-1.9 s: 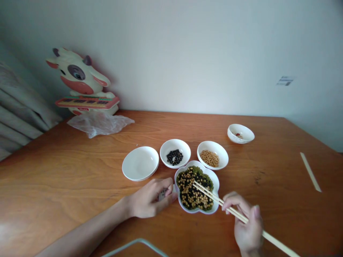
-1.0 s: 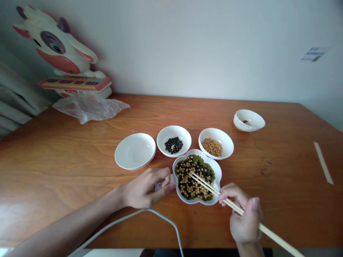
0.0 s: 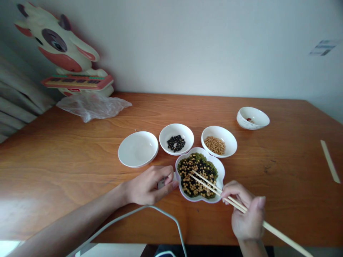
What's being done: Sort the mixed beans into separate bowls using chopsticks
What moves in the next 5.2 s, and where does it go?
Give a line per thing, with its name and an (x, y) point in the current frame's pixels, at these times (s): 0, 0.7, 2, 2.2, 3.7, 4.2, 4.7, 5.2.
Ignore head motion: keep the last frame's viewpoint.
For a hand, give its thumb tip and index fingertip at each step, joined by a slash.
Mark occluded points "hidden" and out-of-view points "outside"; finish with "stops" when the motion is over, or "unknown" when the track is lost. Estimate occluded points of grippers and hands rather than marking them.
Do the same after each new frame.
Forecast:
pair of wooden chopsticks: (250, 213) (250, 211) (267, 212) (264, 211) (254, 210) stops
right hand: (267, 202)/(223, 201) (263, 197)/(223, 201) (291, 202)/(240, 200) (285, 200)/(237, 199) (273, 200)/(229, 197) (280, 204)/(232, 200) (278, 204)/(230, 200) (275, 202)/(230, 200)

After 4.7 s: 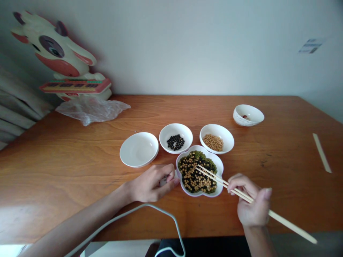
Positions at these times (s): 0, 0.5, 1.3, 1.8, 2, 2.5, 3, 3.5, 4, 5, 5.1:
pair of wooden chopsticks: (255, 203) (254, 202) (247, 200) (250, 200) (255, 198) (248, 148) (257, 152) (246, 155) (237, 163) (229, 169) (229, 169)
right hand: (273, 193)/(230, 193) (270, 191)/(229, 193) (257, 187)/(223, 191) (263, 189)/(226, 193) (279, 189)/(233, 191) (265, 126)/(225, 143) (270, 135)/(238, 159) (248, 137)/(226, 162) (241, 144)/(224, 175) (229, 152)/(216, 180) (230, 152)/(216, 179)

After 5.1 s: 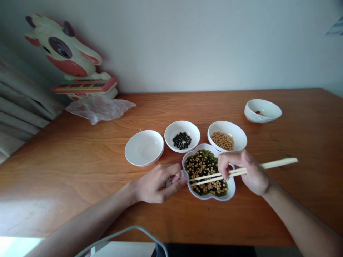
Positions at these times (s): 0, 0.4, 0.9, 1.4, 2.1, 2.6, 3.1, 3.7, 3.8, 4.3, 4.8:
pair of wooden chopsticks: (244, 171) (242, 168) (258, 157) (258, 159) (251, 163) (261, 144) (271, 145) (271, 150) (270, 150) (263, 152) (265, 153)
left hand: (183, 183)/(174, 184) (183, 184)/(173, 184) (183, 183)/(173, 184) (183, 180)/(172, 181) (187, 181)/(173, 181) (185, 182)/(172, 182) (181, 191)/(172, 185) (180, 186)/(171, 184) (180, 185)/(172, 183) (177, 182)/(174, 184) (178, 182)/(184, 171)
right hand: (244, 152)/(228, 182) (245, 147)/(229, 179) (270, 131)/(243, 164) (266, 139)/(240, 159) (264, 142)/(246, 160) (268, 123)/(243, 149) (284, 124)/(259, 148) (273, 130)/(251, 150) (273, 132)/(250, 155) (259, 136)/(247, 159) (259, 136)/(246, 157)

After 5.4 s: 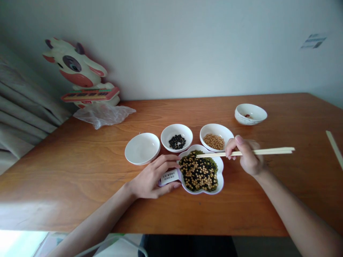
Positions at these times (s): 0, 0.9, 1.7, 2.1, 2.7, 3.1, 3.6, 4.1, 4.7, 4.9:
pair of wooden chopsticks: (245, 153) (240, 156) (245, 154) (238, 163) (231, 165) stops
right hand: (237, 139)/(228, 157) (234, 143)/(222, 159) (251, 134)/(229, 162) (241, 145)/(224, 174) (231, 147)/(217, 174) (230, 146)/(217, 174) (232, 149)/(218, 176) (238, 147)/(218, 174) (233, 147)/(216, 174) (232, 147)/(216, 174)

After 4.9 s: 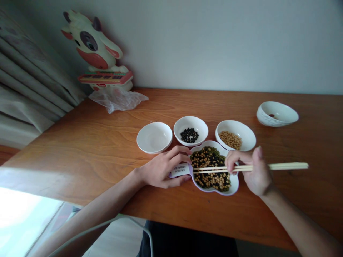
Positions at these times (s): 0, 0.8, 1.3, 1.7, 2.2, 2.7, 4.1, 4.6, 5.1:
pair of wooden chopsticks: (251, 168) (251, 168) (249, 169) (251, 168) (250, 168) (250, 169) (248, 166) (254, 166) (277, 159)
left hand: (187, 180)/(193, 164) (185, 181)/(193, 164) (186, 180)/(192, 164) (186, 180)/(193, 164) (186, 180)/(192, 164) (186, 179)/(193, 164) (187, 180)/(194, 163) (174, 172)/(175, 166) (180, 171)/(182, 169)
right hand: (258, 149)/(232, 175) (257, 149)/(231, 175) (259, 149)/(232, 176) (259, 148)/(233, 175) (259, 148)/(232, 175) (258, 148)/(232, 175) (258, 148)/(233, 175) (266, 145)/(238, 174) (284, 136)/(252, 165)

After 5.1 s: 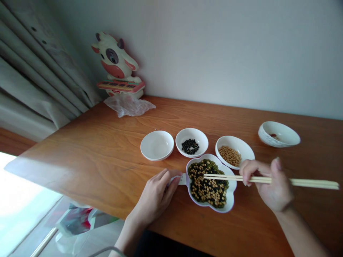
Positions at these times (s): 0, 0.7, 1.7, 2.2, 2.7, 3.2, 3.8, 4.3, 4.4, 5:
pair of wooden chopsticks: (270, 181) (262, 181) (275, 186) (272, 189) (270, 188) (267, 189) (272, 185) (267, 188) (267, 188) (275, 186)
left hand: (176, 181)/(179, 179) (174, 179)/(176, 174) (171, 176)/(164, 187) stops
right hand: (277, 159)/(247, 184) (267, 164)/(244, 190) (286, 166)/(250, 190) (276, 171)/(247, 196) (270, 169)/(246, 196) (267, 170)/(247, 197) (281, 166)/(251, 193) (272, 169)/(246, 195) (270, 168)/(246, 195) (275, 165)/(252, 193)

